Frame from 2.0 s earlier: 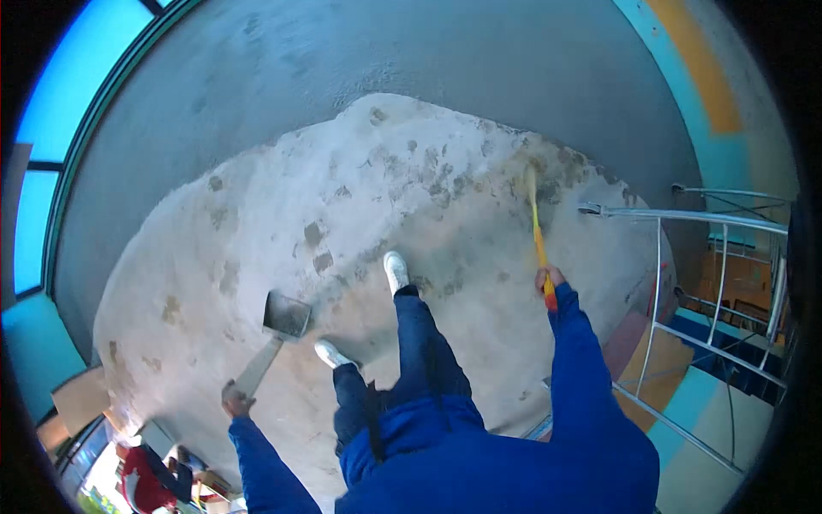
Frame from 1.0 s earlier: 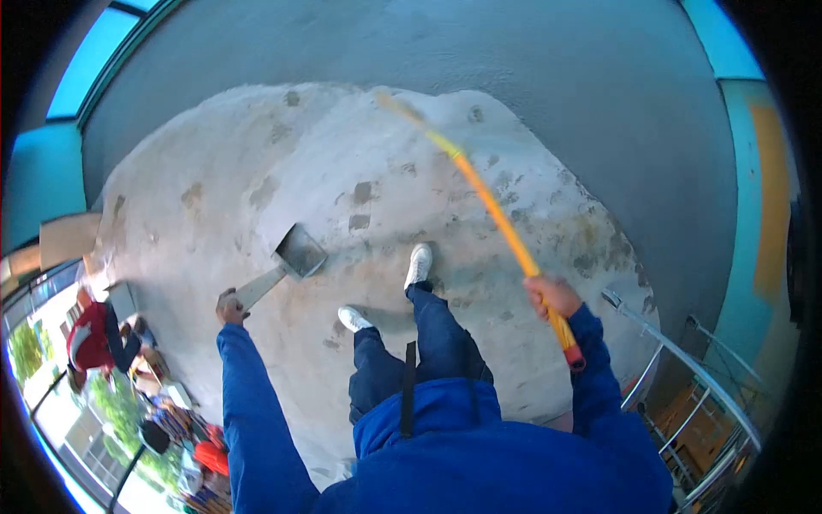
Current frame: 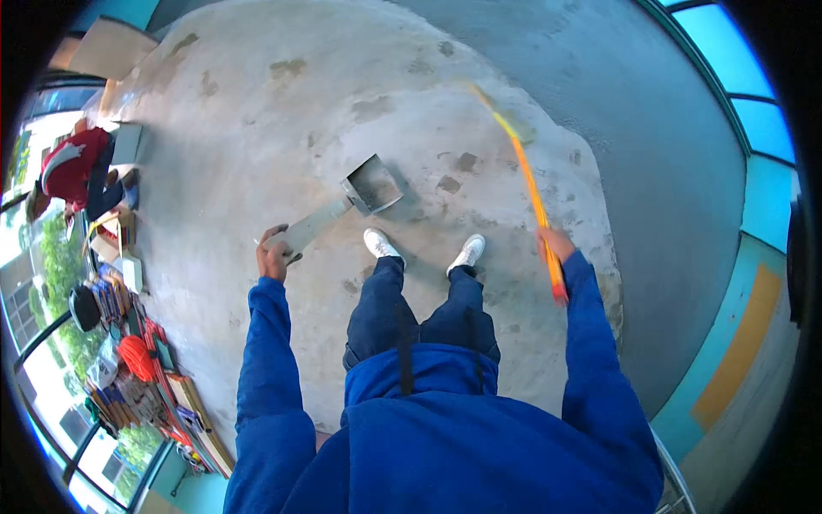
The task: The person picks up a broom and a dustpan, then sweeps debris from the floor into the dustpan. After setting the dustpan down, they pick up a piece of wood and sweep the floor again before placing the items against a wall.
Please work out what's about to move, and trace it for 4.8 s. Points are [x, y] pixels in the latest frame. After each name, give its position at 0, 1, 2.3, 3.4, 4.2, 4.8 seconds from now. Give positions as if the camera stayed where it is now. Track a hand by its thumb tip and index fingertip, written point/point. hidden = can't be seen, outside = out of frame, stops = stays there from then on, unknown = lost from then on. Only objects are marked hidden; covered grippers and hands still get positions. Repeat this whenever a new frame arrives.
yellow-handled straw broom: [524, 164] [416, 201] [330, 242] [311, 112] [313, 223] [345, 114]
metal dustpan with wooden handle: [349, 202] [267, 238] [260, 258] [276, 223] [313, 279] [316, 338]
left hand: [285, 247]/[288, 227] [242, 247]/[242, 238] [243, 295]/[241, 282] [257, 276]/[252, 270] [312, 334]/[310, 333] [333, 391]/[323, 382]
right hand: [536, 230]/[540, 242] [424, 265]/[426, 272] [415, 314]/[425, 315] [406, 90]/[419, 86] [372, 198]/[381, 192] [423, 121]/[432, 117]

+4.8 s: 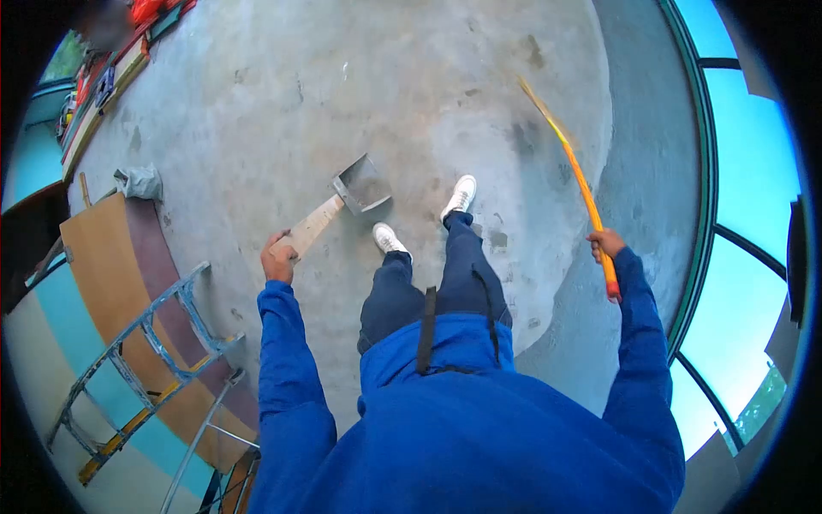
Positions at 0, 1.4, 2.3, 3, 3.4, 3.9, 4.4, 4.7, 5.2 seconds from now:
yellow-handled straw broom: [575, 167] [344, 254] [295, 119] [180, 161] [191, 121] [182, 298] [102, 173] [98, 109] [90, 109]
metal dustpan with wooden handle: [340, 200] [278, 286] [259, 275] [242, 296] [226, 329] [220, 320] [202, 294] [135, 275] [57, 226]
left hand: [291, 252]/[290, 232] [261, 317]/[255, 307] [254, 324]/[251, 320] [245, 361]/[246, 358] [235, 363]/[236, 362] [230, 342]/[228, 345] [206, 309]/[204, 322] [134, 304]/[132, 317] [56, 263]/[55, 274]
right hand: [588, 236]/[593, 243] [382, 303]/[389, 304] [338, 148]/[344, 147] [232, 135]/[240, 130] [226, 122]/[228, 121] [178, 268]/[183, 263] [111, 164]/[115, 158] [107, 106]/[109, 103] [93, 92]/[93, 92]

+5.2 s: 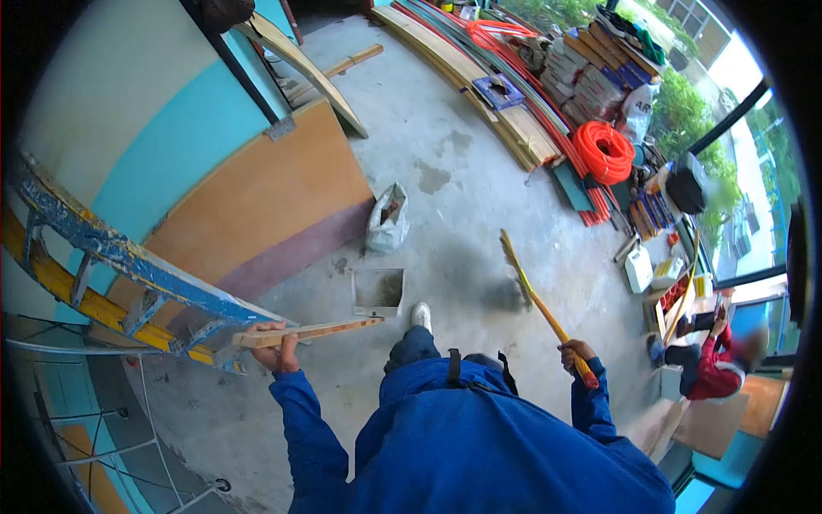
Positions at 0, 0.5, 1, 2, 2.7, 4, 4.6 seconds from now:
yellow-handled straw broom: [539, 306] [567, 236] [542, 147] [456, 64] [451, 56] stops
metal dustpan with wooden handle: [360, 316] [412, 155] [402, 109] [377, 57] [377, 67] [372, 69] [369, 67]
left hand: [288, 334]/[263, 325] [324, 126]/[299, 126] [334, 90]/[309, 96] [342, 53]/[326, 56] [332, 63]/[316, 65] [333, 64]/[318, 66] [338, 63]/[323, 65]
right hand: [565, 344]/[565, 348] [586, 265]/[588, 267] [573, 157]/[575, 159] [484, 49]/[486, 52] [477, 41]/[479, 43] stops

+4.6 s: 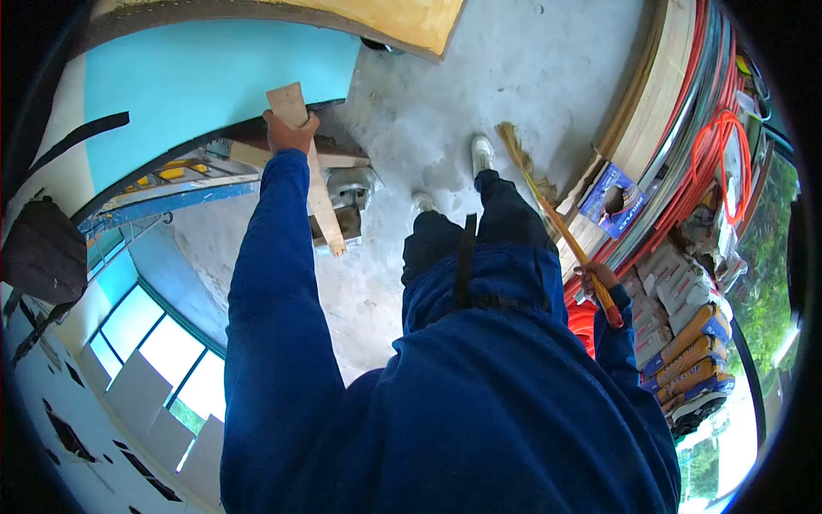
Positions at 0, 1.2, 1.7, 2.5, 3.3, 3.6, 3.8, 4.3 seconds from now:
yellow-handled straw broom: [546, 209] [549, 205] [552, 204] [555, 205] [543, 217] [536, 232] [520, 246] [420, 298]
metal dustpan with wooden handle: [322, 208] [325, 203] [335, 201] [344, 207] [336, 280] [341, 328] [347, 351] [378, 383]
left hand: [312, 115]/[278, 112] [314, 98]/[279, 95] [333, 99]/[298, 93] [338, 116]/[302, 109] [252, 305]/[235, 321] [292, 363]/[286, 375] [324, 375]/[322, 381] [374, 385]/[375, 390]
right hand: [584, 267]/[580, 272] [587, 262]/[582, 267] [590, 261]/[585, 265] [593, 265]/[586, 270] [579, 245]/[578, 252] [564, 247]/[571, 250] [534, 257]/[542, 258] [425, 306]/[435, 298]

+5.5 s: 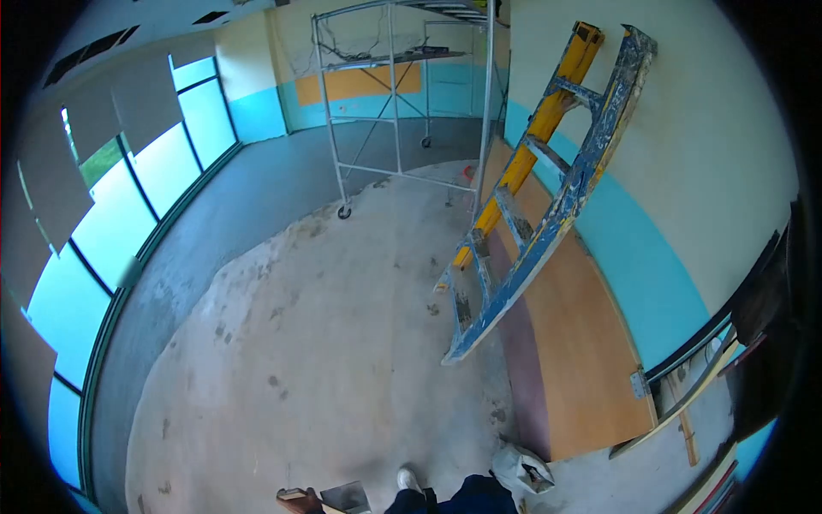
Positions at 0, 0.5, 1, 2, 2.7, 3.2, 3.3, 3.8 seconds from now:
yellow-handled straw broom: hidden hidden [468, 465] [474, 421] [498, 387] [510, 361] [512, 360] [532, 356]
metal dustpan with wooden handle: [337, 500] [358, 369] [418, 308] [503, 349] [552, 338] [552, 340] [531, 313] [539, 326]
left hand: [309, 492]/[284, 491] [358, 362]/[339, 346] [410, 297]/[406, 278] [514, 325]/[526, 321] [561, 331]/[561, 327] [560, 329]/[568, 329] [561, 326]/[573, 323] [509, 382]/[528, 381]
right hand: [510, 464]/[516, 465] [500, 448]/[509, 451] [465, 493]/[477, 497] [438, 451]/[448, 453] [445, 403]/[456, 412] [482, 381]/[496, 385] [485, 377]/[499, 382] [515, 378]/[521, 378]

